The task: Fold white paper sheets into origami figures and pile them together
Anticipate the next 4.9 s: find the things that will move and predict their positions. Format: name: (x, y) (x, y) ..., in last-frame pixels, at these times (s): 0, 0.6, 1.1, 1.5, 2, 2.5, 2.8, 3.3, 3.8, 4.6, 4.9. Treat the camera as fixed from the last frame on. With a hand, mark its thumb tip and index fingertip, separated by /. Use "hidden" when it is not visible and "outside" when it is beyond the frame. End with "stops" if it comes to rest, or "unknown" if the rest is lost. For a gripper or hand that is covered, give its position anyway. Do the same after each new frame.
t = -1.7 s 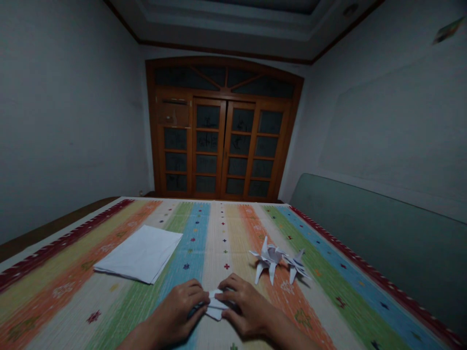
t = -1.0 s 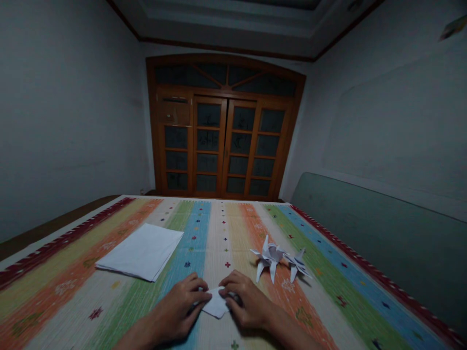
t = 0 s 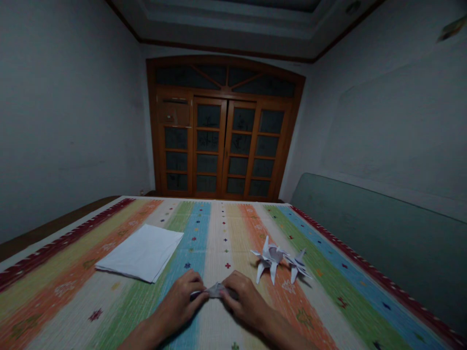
white origami figure: (215, 291) (214, 293) (209, 293) (208, 293) (213, 290) (216, 292) (217, 292) (226, 281) (222, 284) (222, 279) (222, 278)
left hand: (208, 293)/(208, 301) (204, 290)/(209, 292) (194, 290)/(199, 295) (189, 292)/(194, 299) (204, 294)/(212, 290) (206, 299)/(216, 289) (210, 293)/(214, 294) (221, 289)/(217, 297) (225, 286)/(220, 282) (228, 284)/(219, 290) (226, 284)/(217, 293)
right hand: (224, 292)/(222, 295) (228, 291)/(219, 289) (226, 292)/(220, 299) (224, 304)/(219, 302) (224, 294)/(219, 298) (226, 293)/(217, 293) (221, 304)/(216, 295) (227, 287)/(218, 288) (225, 288)/(235, 254) (218, 289)/(232, 268) (218, 289)/(228, 282)

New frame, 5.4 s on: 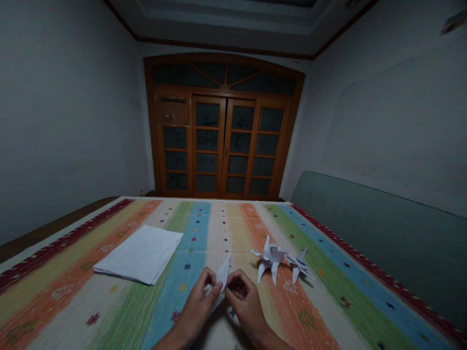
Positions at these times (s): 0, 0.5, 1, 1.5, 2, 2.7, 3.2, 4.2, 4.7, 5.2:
white origami figure: (222, 280) (219, 282) (218, 285) (217, 283) (218, 285) (220, 288) (219, 286) (218, 294) (216, 293) (213, 291)
left hand: (224, 280)/(215, 289) (219, 279)/(214, 286) (220, 280)/(215, 282) (218, 281)/(213, 280) (220, 285)/(214, 278) (221, 291)/(218, 282) (222, 287)/(210, 293) (218, 282)/(214, 275) (210, 295)/(217, 281) (214, 291)/(216, 284)
right hand: (220, 287)/(228, 288) (216, 293)/(222, 290) (215, 293)/(216, 296) (212, 298)/(214, 296) (217, 298)/(222, 301) (218, 297)/(224, 304) (219, 290)/(222, 302) (221, 286)/(229, 281) (223, 293)/(220, 286) (216, 303)/(215, 284)

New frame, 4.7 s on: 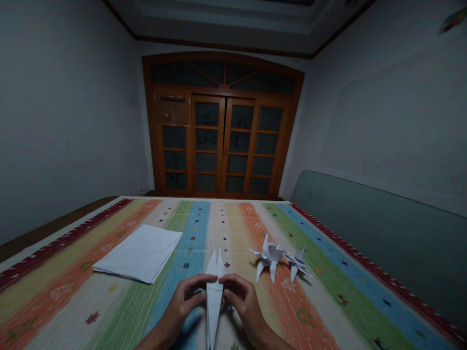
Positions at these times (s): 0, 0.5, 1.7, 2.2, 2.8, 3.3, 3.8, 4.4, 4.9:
white origami figure: (215, 292) (212, 290) (212, 277) (209, 282) (213, 294) (214, 302) (214, 305) (214, 306) (214, 310)
left hand: (209, 294)/(215, 280) (212, 290)/(214, 282) (211, 287)/(208, 284) (205, 293)/(202, 272) (207, 302)/(213, 286) (213, 300)/(214, 279) (210, 312)/(214, 305) (207, 311)/(205, 319) (201, 310)/(208, 318)
right hand: (222, 291)/(219, 284) (214, 301)/(214, 283) (213, 291)/(216, 296) (217, 294)/(221, 279) (220, 309)/(209, 306) (220, 296)/(215, 304) (220, 302)/(211, 306) (219, 302)/(210, 302) (225, 306)/(219, 307)

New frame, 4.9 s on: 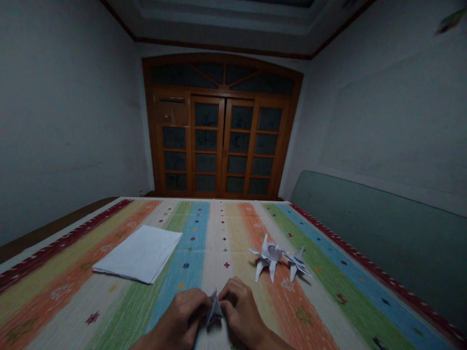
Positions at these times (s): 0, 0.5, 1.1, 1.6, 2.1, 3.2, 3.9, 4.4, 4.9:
left hand: (201, 310)/(208, 318) (206, 311)/(212, 316) (207, 308)/(214, 287) (209, 311)/(214, 281) (207, 302)/(213, 292) (202, 302)/(205, 309) (204, 304)/(210, 302) (203, 303)/(204, 311) (205, 307)/(207, 313)
right hand: (225, 305)/(219, 306) (224, 303)/(217, 304) (223, 307)/(216, 296) (229, 307)/(217, 306) (224, 311)/(210, 304) (225, 305)/(220, 307) (226, 303)/(219, 306) (227, 305)/(220, 308) (226, 305)/(220, 311)

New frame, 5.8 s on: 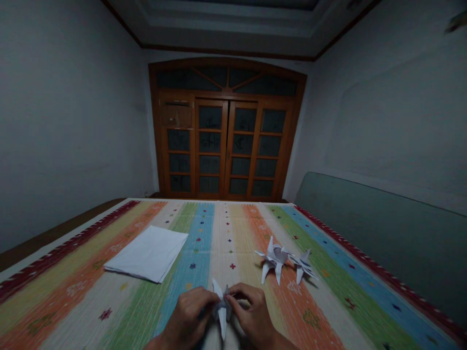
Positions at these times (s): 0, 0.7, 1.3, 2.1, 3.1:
white origami figure: (222, 304) (252, 265) (255, 261) (253, 267) (253, 267)
left hand: (211, 302)/(219, 307) (217, 295)/(223, 296) (219, 299)/(223, 304) (211, 343)/(211, 295) outside
right hand: (226, 293)/(226, 301) (258, 264)/(254, 256) (260, 263)/(257, 267) (238, 339)/(234, 300) (246, 342)/(237, 315)

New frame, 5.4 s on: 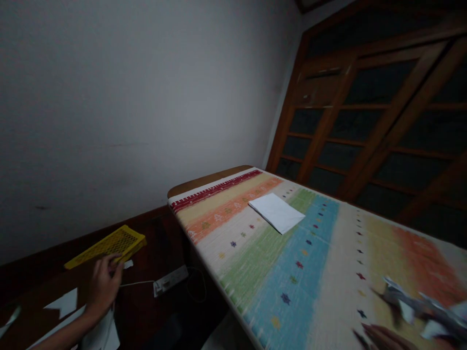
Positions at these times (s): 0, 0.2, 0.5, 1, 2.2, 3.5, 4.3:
white paper sheet: (277, 211) (277, 211) (277, 211) (277, 211) (277, 211) (276, 207) (313, 266)
left hand: (124, 258)/(120, 260) (191, 236)/(193, 237) (278, 236)/(281, 234) (331, 349)/(338, 297) (305, 291)/(330, 289) (274, 226)/(276, 225) (324, 306)/(320, 306)

